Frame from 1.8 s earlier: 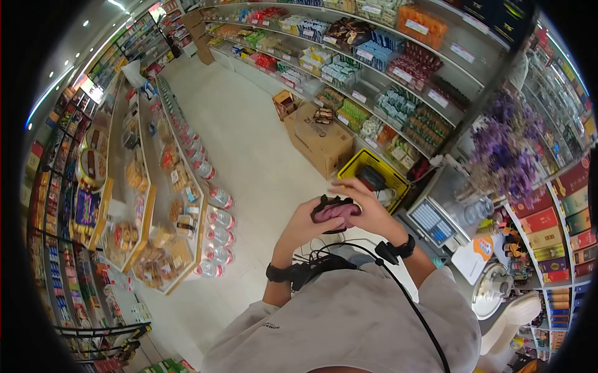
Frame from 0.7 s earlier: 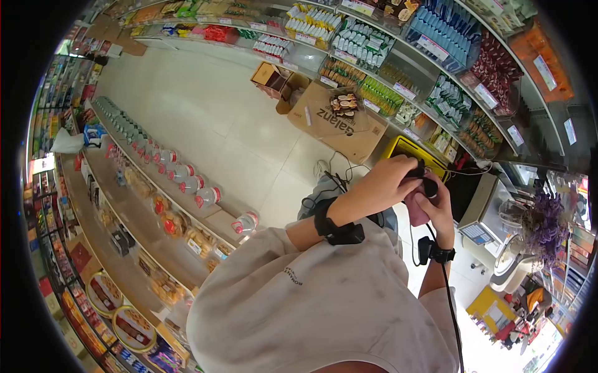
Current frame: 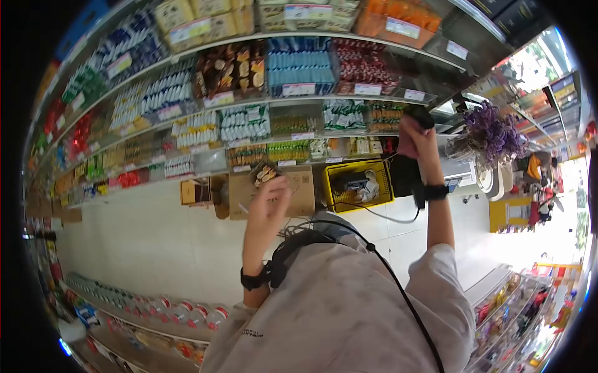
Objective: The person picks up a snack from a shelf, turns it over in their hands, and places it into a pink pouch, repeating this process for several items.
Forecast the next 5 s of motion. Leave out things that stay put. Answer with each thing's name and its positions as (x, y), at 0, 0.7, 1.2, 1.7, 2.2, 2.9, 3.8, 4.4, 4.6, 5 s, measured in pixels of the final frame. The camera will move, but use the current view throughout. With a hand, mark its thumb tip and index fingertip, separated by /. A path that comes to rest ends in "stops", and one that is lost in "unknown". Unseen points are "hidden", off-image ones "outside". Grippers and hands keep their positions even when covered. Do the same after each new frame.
pink and black cloth: (414, 129) hidden hidden hidden (410, 78) (421, 76) (349, 107) (301, 91) (311, 89) (317, 74)
brown snack packet: hidden hidden hidden hidden hidden hidden (301, 108) (281, 107) (295, 102) (298, 99)
left hand: (288, 194)/(285, 180) (305, 117)/(299, 118) (318, 112)/(310, 113) (318, 112)/(310, 113) (315, 116)/(307, 119) (319, 120)/(312, 121) (297, 105)/(295, 94) (290, 113)/(270, 86) (301, 114)/(289, 82) (306, 110)/(285, 86)
right hand: (406, 122)/(407, 115) (400, 63)/(403, 60) (397, 64)/(398, 62) (401, 65)/(402, 64) (403, 63)/(403, 63) (422, 66)/(420, 65) (336, 112)/(330, 99) (296, 87)/(284, 97) (308, 79)/(298, 82) (314, 71)/(311, 82)

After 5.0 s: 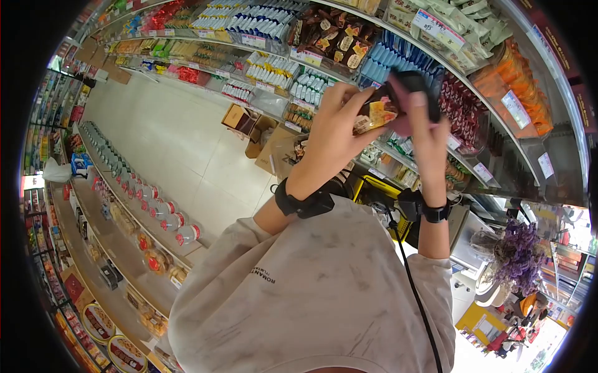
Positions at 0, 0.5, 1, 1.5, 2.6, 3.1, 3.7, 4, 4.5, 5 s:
pink and black cloth: (411, 101) (406, 93) (389, 87) (364, 79) (407, 92) (370, 96) (321, 149) (319, 154) (362, 140) (500, 160)
brown snack packet: (377, 112) (375, 99) (360, 91) (370, 104) (360, 92) (344, 105) (320, 157) (315, 164) (312, 169) (312, 169)
left hand: (376, 128)/(371, 91) (375, 111)/(365, 69) (343, 88)/(336, 65) (357, 97)/(356, 73) (310, 72)/(329, 72) (301, 82)/(312, 79) (224, 160)/(219, 142) (227, 176)/(220, 157) (270, 118)/(282, 120) (318, 108)/(321, 83)
right hand: (411, 96)/(400, 103) (409, 94)/(389, 81) (364, 87)/(365, 82) (382, 77)/(363, 81) (383, 98)/(387, 74) (349, 114)/(345, 92) (312, 152)/(316, 155) (314, 158)/(319, 160) (359, 143)/(357, 132) (501, 154)/(500, 151)

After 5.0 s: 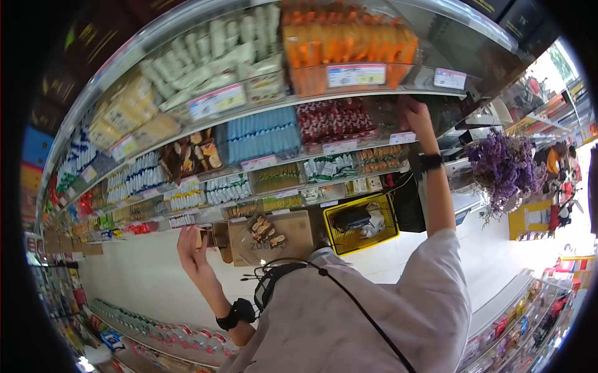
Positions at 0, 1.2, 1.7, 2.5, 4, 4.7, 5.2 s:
pink and black cloth: (407, 112) hidden (397, 116) (254, 241) (245, 226) (223, 236) (251, 221)
brown snack packet: hidden hidden (384, 108) (220, 242) (229, 238) (221, 242) (228, 240)
left hand: (199, 247)/(186, 229) (239, 232)/(230, 209) (237, 236)/(235, 218) (211, 243)/(219, 237) (215, 232)/(215, 227) (228, 242)/(225, 230) (216, 248)/(215, 231)
right hand: (402, 107)/(401, 104) (370, 97)/(371, 94) (392, 111)/(393, 105) (247, 249)/(244, 228) (231, 245)/(225, 217) (216, 238)/(207, 216) (242, 242)/(239, 224)

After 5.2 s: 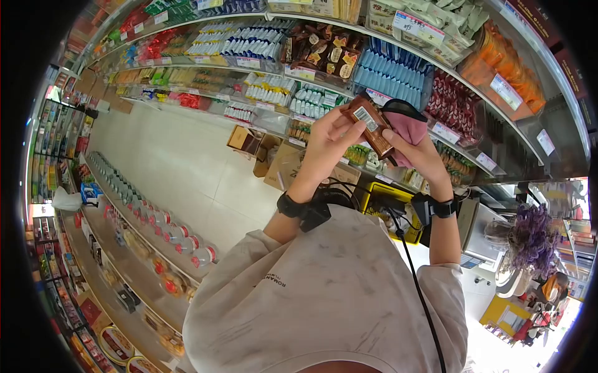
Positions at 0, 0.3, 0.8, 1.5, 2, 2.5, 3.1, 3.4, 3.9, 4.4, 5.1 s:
pink and black cloth: (405, 125) (417, 120) (381, 124) (327, 165) (369, 149) (503, 148) (500, 151) (498, 153) (495, 157) (428, 131) (382, 111)
brown snack packet: (371, 126) (368, 120) (339, 123) (313, 174) hidden hidden hidden hidden hidden hidden hidden
brown snack packet: hidden hidden hidden hidden hidden hidden hidden hidden (454, 144) (378, 135) (362, 117)
left hand: (362, 123)/(364, 111) (356, 120)/(358, 115) (327, 121)/(330, 116) (299, 175)/(298, 168) (338, 151)/(340, 140) (368, 132)/(368, 125) (375, 139)/(369, 133) (375, 141)/(370, 135) (390, 145)/(388, 137) (376, 142)/(363, 115) (361, 127)/(351, 97)
right hand: (387, 136)/(383, 122) (401, 119)/(399, 115) (360, 138)/(360, 117) (326, 171)/(326, 168) (366, 161)/(357, 155) (498, 142)/(501, 137) (477, 116)/(482, 112) (494, 120)/(495, 118) (481, 154)/(479, 156) (414, 128)/(415, 116) (372, 113)/(368, 108)

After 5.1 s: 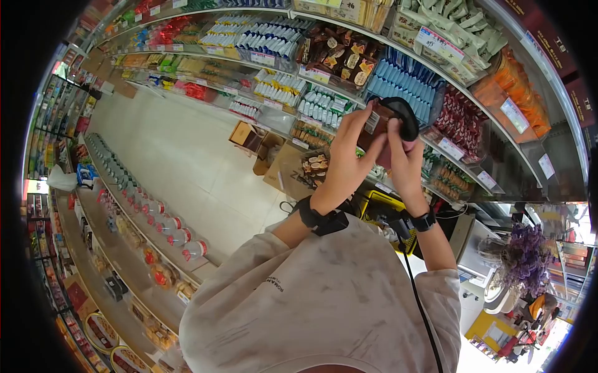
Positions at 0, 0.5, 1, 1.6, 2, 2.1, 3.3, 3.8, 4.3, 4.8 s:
pink and black cloth: (400, 123) (394, 125) (391, 148) (385, 133) (386, 134) (382, 134) (336, 174) (483, 157) (489, 149) (495, 164)
brown snack packet: (375, 126) (374, 135) (374, 119) (360, 115) (359, 124) (355, 126) (316, 175) hidden hidden hidden
left hand: (379, 137)/(373, 106) (378, 136)/(377, 121) (369, 122)/(370, 107) (383, 120)/(374, 110) (361, 113)/(361, 106) (351, 111)/(352, 104) (256, 157)/(253, 149) (355, 120)/(355, 110) (375, 128)/(372, 118) (378, 132)/(374, 121)
right hand: (392, 125)/(387, 119) (408, 105)/(384, 113) (380, 137)/(379, 124) (377, 137)/(384, 106) (371, 138)/(369, 129) (368, 134)/(366, 122) (330, 175)/(336, 174) (476, 161)/(476, 152) (488, 137)/(487, 141) (482, 131)/(480, 134)

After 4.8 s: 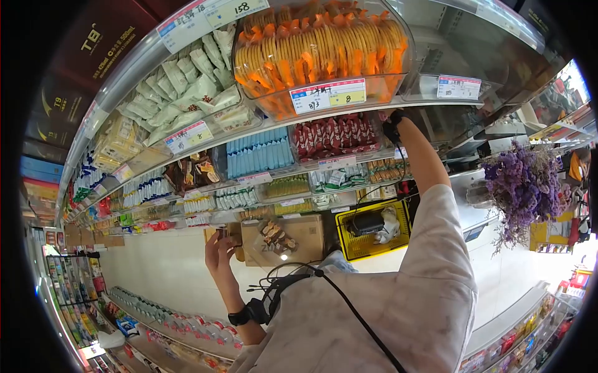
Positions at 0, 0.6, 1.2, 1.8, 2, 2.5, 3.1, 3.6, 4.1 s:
pink and black cloth: (398, 134) (409, 175) (229, 264) (211, 266) (228, 258) (229, 261) (223, 251) (196, 268) (219, 265)
brown snack packet: hidden (382, 161) (210, 255) (211, 276) (217, 276) (217, 278) (209, 264) (197, 266) (203, 271)
left hand: (222, 244)/(219, 232) (228, 248)/(228, 235) (212, 261)/(208, 244) (201, 270)/(208, 261) (209, 272)/(212, 260) (204, 263)/(210, 266) (213, 271)/(190, 258) (208, 265)/(191, 252) (195, 277)/(185, 258)
right hand: (371, 100)/(371, 104) (396, 167)/(397, 156) (230, 279)/(221, 257) (199, 265)/(204, 259) (213, 258)/(219, 243) (215, 257)/(220, 245) (215, 251)/(213, 240) (190, 269)/(207, 272) (206, 264)/(225, 269)

